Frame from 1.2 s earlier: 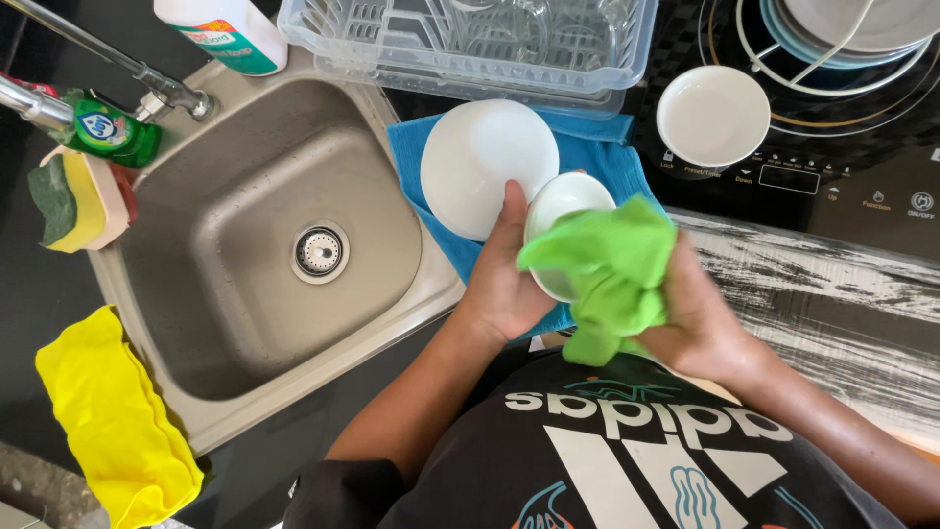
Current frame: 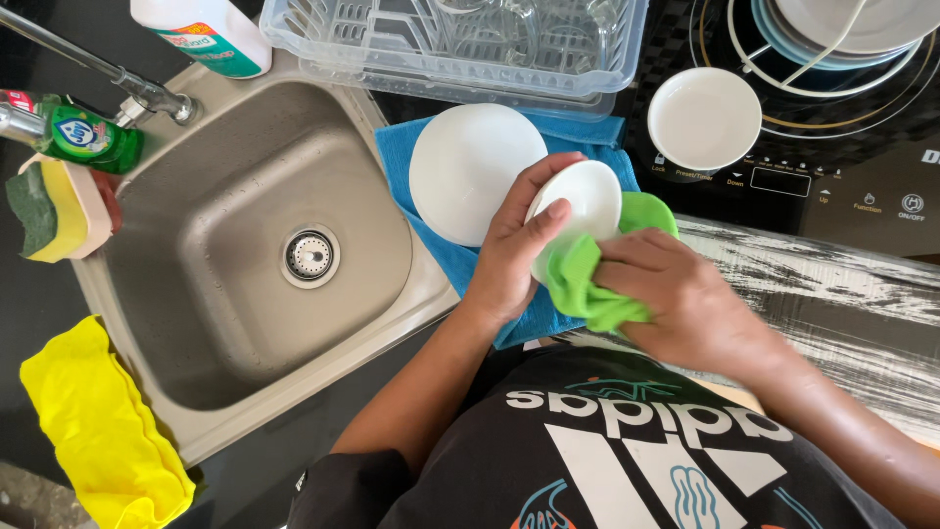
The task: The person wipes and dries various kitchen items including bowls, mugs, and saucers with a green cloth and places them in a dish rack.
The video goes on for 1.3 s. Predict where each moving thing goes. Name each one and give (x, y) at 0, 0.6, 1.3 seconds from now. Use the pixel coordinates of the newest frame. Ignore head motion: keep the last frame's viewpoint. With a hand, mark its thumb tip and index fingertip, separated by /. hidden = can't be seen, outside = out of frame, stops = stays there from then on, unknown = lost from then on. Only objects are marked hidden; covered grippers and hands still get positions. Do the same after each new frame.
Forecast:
small white bowl: (576, 210) (682, 214) (728, 105)
green cloth: (605, 272) (701, 234) (685, 321)
left hand: (554, 200)/(565, 153) (672, 209)/(664, 189) (718, 64)/(705, 56)
right hand: (624, 296)/(595, 286) (703, 213)/(697, 184) (724, 360)/(702, 279)

